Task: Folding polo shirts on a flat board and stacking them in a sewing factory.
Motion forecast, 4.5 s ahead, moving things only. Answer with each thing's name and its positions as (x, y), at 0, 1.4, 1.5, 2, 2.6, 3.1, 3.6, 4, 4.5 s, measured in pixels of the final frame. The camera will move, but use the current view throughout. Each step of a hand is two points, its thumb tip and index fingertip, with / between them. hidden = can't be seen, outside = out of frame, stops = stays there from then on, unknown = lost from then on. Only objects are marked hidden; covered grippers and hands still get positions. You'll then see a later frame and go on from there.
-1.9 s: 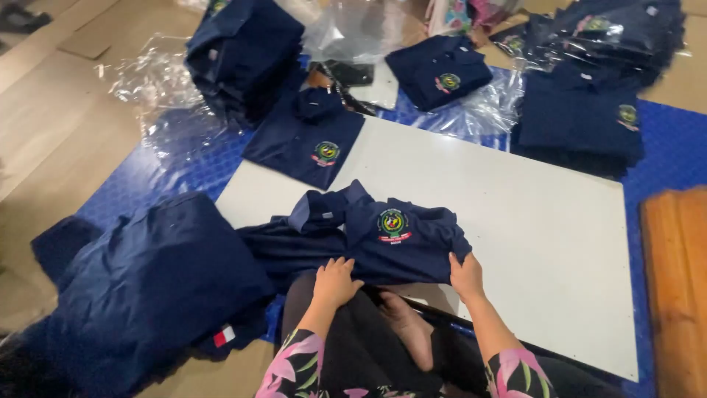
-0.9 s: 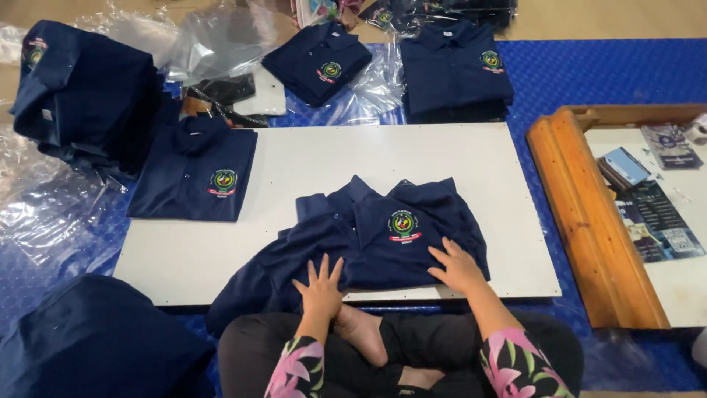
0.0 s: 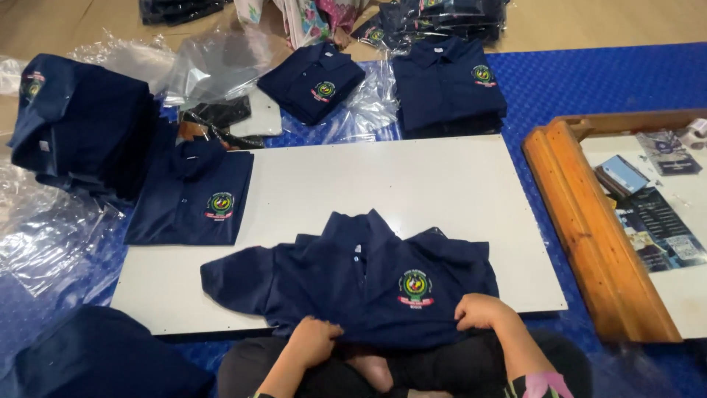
left hand: (332, 343)/(339, 334) (328, 257)/(333, 257) (322, 257)/(328, 257) (333, 261)/(331, 257) (364, 316)/(356, 294) (358, 305)/(357, 299) (366, 305)/(363, 301) stops
right hand: (462, 329)/(460, 322) (363, 313)/(359, 294) (364, 314)/(360, 294) (366, 315)/(364, 289) (372, 316)/(373, 307) (374, 304)/(375, 300) (376, 303)/(378, 298) (376, 301)/(375, 297) (374, 303)/(373, 293)

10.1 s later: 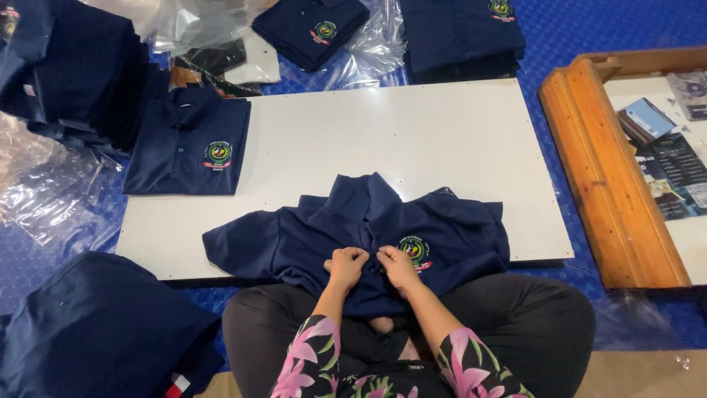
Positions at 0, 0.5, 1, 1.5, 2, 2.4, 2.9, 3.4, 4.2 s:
right hand: (378, 255)/(375, 255) (371, 260)/(372, 259) (371, 261)/(374, 262) (370, 264)/(372, 263) (370, 262)/(374, 261) (367, 264)/(369, 262) (372, 264)/(374, 262) stops

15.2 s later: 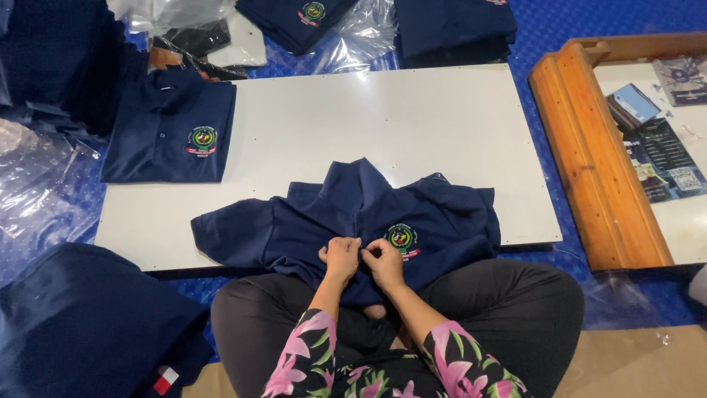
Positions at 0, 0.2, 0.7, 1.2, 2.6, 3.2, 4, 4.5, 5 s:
right hand: (362, 253)/(366, 252) (366, 250)/(368, 251) (365, 249)/(367, 252) (367, 248)/(368, 251) (366, 249)/(370, 253) (367, 250)/(371, 253) (364, 251)/(369, 248) (362, 245)/(369, 246) (383, 229)/(386, 232)

